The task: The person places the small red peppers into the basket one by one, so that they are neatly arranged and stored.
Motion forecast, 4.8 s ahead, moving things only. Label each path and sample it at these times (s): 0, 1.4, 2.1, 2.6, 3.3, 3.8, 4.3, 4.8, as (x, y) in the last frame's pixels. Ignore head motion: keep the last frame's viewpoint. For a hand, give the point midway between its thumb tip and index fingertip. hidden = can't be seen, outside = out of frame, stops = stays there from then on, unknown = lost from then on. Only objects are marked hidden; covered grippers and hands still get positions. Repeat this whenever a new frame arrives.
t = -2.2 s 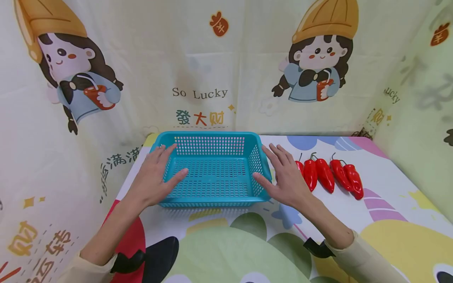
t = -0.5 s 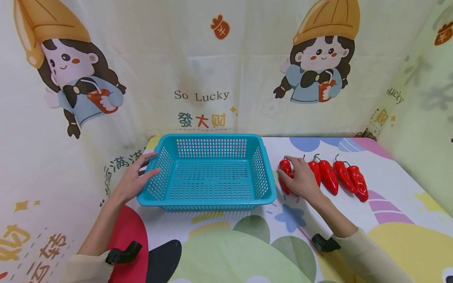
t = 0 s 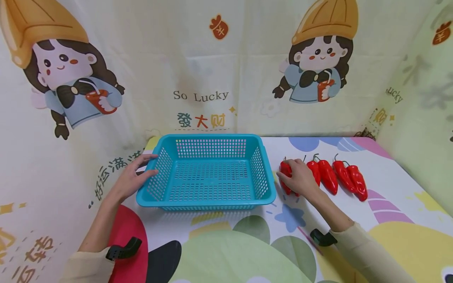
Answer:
small red pepper: (285, 176) (282, 175) (283, 163) (282, 150) (266, 140) (251, 140) (232, 141) (216, 145)
right hand: (283, 171) (281, 175) (283, 163) (281, 148) (265, 138) (249, 137) (230, 139) (213, 142)

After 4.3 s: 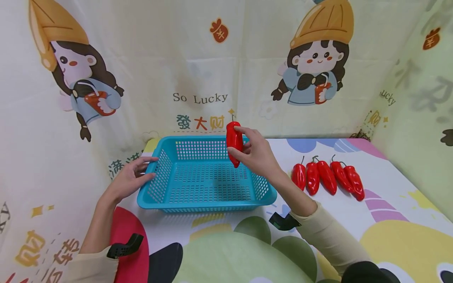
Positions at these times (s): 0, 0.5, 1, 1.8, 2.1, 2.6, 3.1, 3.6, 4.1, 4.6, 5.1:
small red pepper: (234, 143) (218, 146) (206, 152) (190, 162) (187, 163) (184, 170) (183, 176) (177, 184) stops
right hand: (232, 141) (215, 144) (202, 149) (187, 158) (184, 159) (181, 166) (182, 173) (181, 175) (181, 163) (182, 158) (189, 162)

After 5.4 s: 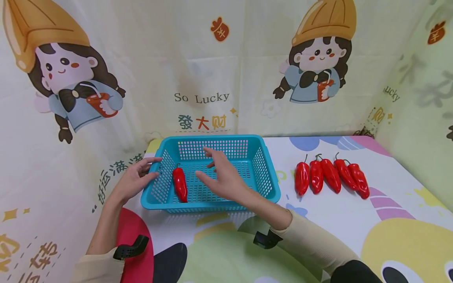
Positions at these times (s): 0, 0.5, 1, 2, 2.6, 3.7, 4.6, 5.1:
right hand: (198, 162) (217, 163) (234, 162) (262, 156) (276, 154) (296, 156) (304, 163) (302, 167)

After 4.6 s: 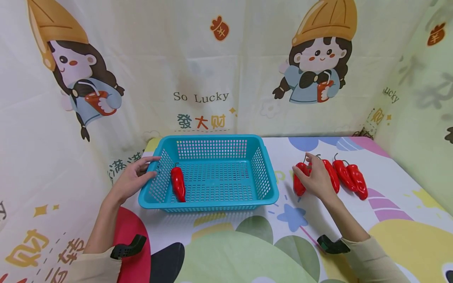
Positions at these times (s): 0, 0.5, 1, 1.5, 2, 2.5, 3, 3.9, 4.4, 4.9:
small red pepper: (299, 179) (300, 178) (297, 177) (294, 177) (294, 177) (295, 169) (293, 160) (285, 152) (276, 150) (264, 151)
right hand: (302, 164) (301, 167) (298, 173) (296, 175) (297, 174) (299, 166) (297, 156) (289, 149) (280, 146) (267, 146)

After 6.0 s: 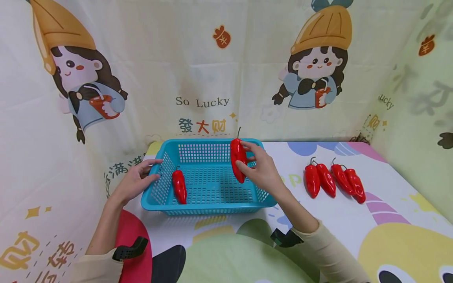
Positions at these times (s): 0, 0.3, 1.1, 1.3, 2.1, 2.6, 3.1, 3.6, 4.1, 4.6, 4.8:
small red pepper: (238, 160) (231, 161) (217, 168) (214, 169) (207, 174) (204, 179) (202, 180) (197, 187) stops
right hand: (239, 155) (231, 157) (216, 163) (214, 164) (206, 170) (203, 174) (201, 176) (200, 178) (200, 170) (213, 156) (221, 155)

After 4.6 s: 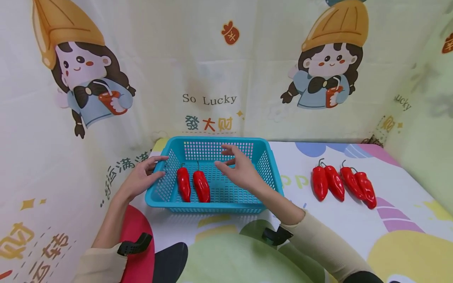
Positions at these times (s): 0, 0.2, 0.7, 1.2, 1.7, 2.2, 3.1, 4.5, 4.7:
right hand: (217, 156) (226, 155) (249, 156) (270, 156) (281, 158) (288, 160) (302, 162) (319, 174) (319, 175)

